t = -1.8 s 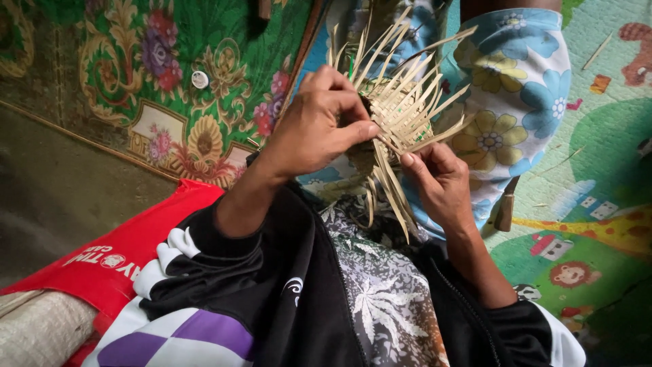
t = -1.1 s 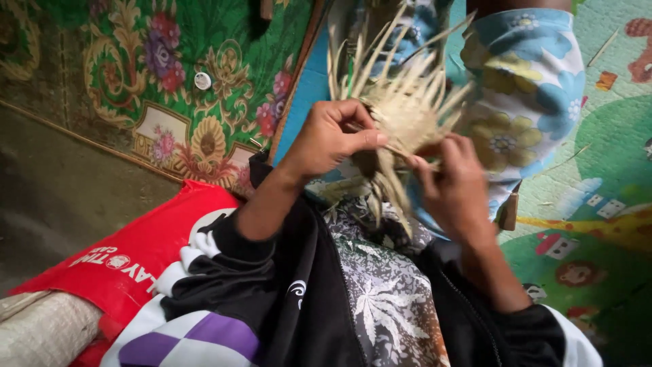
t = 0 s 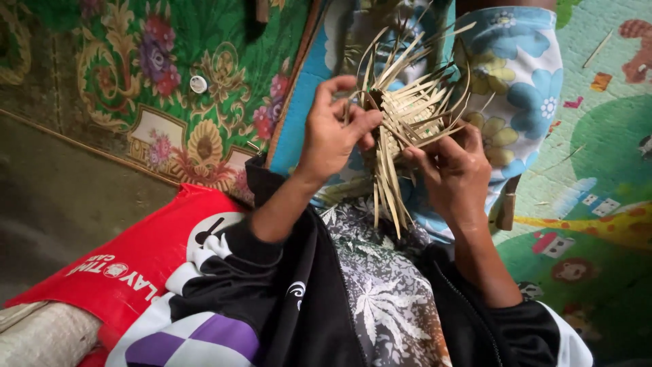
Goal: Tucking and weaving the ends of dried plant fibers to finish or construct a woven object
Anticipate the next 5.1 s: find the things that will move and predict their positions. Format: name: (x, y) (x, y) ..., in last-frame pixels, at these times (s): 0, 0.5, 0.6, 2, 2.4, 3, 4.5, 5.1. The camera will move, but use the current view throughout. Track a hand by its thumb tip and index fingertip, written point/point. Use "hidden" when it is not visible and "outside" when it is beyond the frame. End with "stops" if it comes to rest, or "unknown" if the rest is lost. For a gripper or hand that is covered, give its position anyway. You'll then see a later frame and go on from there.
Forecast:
left hand: (380, 114)/(351, 79) (324, 80)/(359, 127) (349, 98)/(358, 125) (378, 122)/(366, 126) (378, 119)/(365, 125) (374, 125)/(367, 131) (363, 112)/(364, 116) (387, 138)/(372, 118)
right hand: (409, 151)/(425, 159) (407, 152)/(427, 160) (407, 152)/(425, 160) (399, 161)/(419, 168) (407, 164)/(428, 171) (409, 160)/(426, 170) (434, 165)/(434, 148) (420, 176)/(405, 164)

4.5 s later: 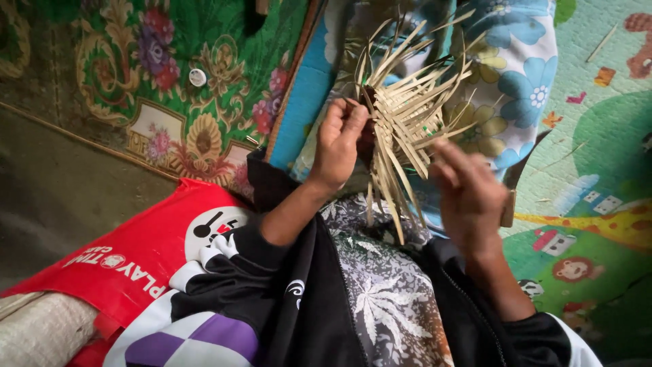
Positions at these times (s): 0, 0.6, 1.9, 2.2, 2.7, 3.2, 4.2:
small woven basket with loose fiber ends: (402, 118) (408, 119) (415, 111) (421, 111) (417, 109) (426, 116) (426, 114)
curved knife with wooden handle: (510, 190) (510, 190) (510, 190) (510, 190) (518, 165) (567, 126) hidden
left hand: (365, 107)/(366, 112) (389, 135)/(375, 114) (404, 129)/(400, 114) (411, 131)/(405, 116) (396, 95)/(401, 80) (417, 103)/(417, 100) (419, 96)/(420, 101)
right hand: (436, 163)/(437, 146) (422, 174)/(407, 162) (413, 150)/(413, 139) (410, 169)/(410, 143) (505, 164)/(528, 164) (551, 130)/(534, 131) (472, 135)/(467, 164)

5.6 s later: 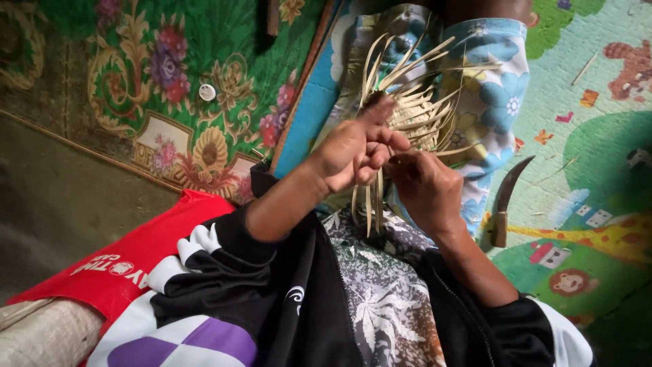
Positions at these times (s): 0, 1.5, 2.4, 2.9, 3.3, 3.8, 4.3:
left hand: (386, 97)/(403, 144) (375, 116)/(369, 117) (377, 119)/(371, 121) (375, 116)/(371, 118) (380, 122)/(372, 122) (383, 124)/(376, 126) (386, 133)/(378, 135)
right hand: (392, 162)/(396, 160) (394, 163)/(401, 165) (397, 166)/(399, 165) (398, 170)/(401, 171) (401, 170)/(403, 171) (409, 166)/(413, 167) (412, 158)/(421, 160)

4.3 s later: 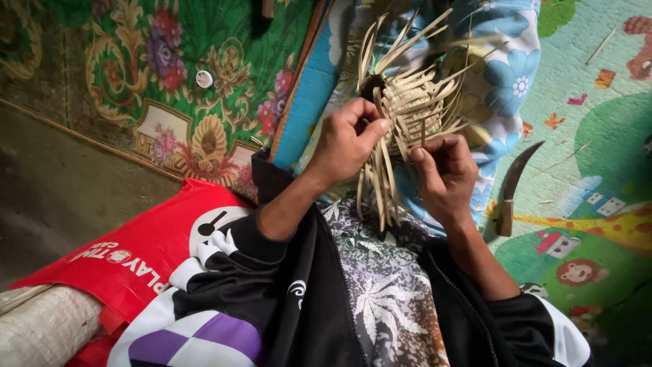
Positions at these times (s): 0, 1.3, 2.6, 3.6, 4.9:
left hand: (387, 123)/(379, 125) (396, 136)/(373, 103) (388, 117)/(384, 136) (388, 105)/(377, 139) (411, 123)/(395, 152)
right hand: (415, 149)/(424, 150) (421, 175)/(403, 172) (393, 178)/(401, 192) (425, 165)/(405, 143) (429, 166)/(411, 147)

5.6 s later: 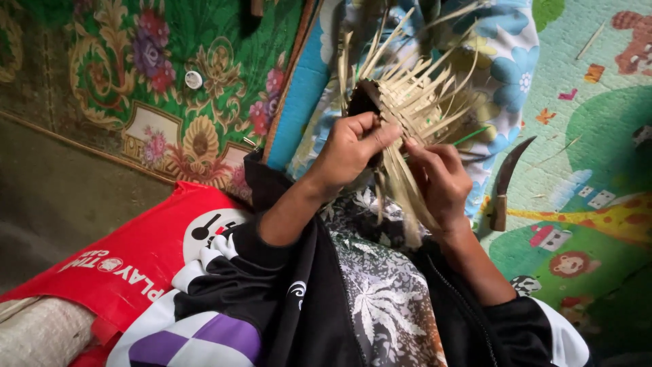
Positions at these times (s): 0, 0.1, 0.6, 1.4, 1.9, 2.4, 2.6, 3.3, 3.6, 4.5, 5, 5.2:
left hand: (408, 130)/(393, 148) (406, 135)/(392, 145) (343, 100)/(356, 126) (369, 131)/(361, 131) (370, 112)/(364, 118) (365, 112)/(360, 121) (365, 113)/(359, 122) (361, 113)/(355, 130) (365, 117)/(354, 128) (368, 119)/(360, 130) stops
right hand: (410, 152)/(407, 145) (409, 146)/(400, 141) (406, 147)/(397, 144) (394, 148)/(393, 147) (396, 148)/(414, 116) (391, 153)/(390, 129) (392, 156)/(391, 130) (393, 159)/(387, 129) (393, 163)/(388, 134) (430, 145)/(421, 154) (444, 135)/(431, 140) (445, 133)/(434, 139)

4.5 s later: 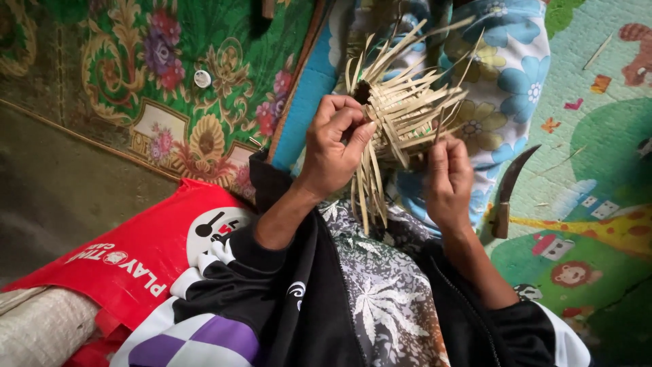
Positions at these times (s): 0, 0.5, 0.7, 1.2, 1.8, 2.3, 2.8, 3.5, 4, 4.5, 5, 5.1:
small woven basket with loose fiber ends: (397, 112) (399, 117) (396, 116) (398, 115) (396, 111) (391, 116) (383, 116) (386, 127) (385, 123) (396, 95) (400, 100) (398, 101)
left hand: (373, 119)/(365, 130) (373, 122)/(365, 131) (371, 123)/(362, 132) (378, 129)/(368, 139) (386, 141)/(360, 105) (388, 130)/(417, 113) (380, 149)/(381, 121) (390, 153)/(381, 143) (388, 146)/(386, 138) (388, 130)/(414, 101) (404, 139)/(414, 110) (404, 140)/(415, 115)
right hand: (435, 147)/(425, 155) (448, 137)/(436, 142) (449, 135)/(439, 141) (448, 140)/(438, 145) (456, 146)/(453, 150) (388, 160)/(405, 129) (407, 119)/(405, 119) (412, 127)/(401, 137) (402, 129)/(398, 135) (420, 126)/(418, 126) (421, 125)/(424, 122) (423, 126)/(426, 124)

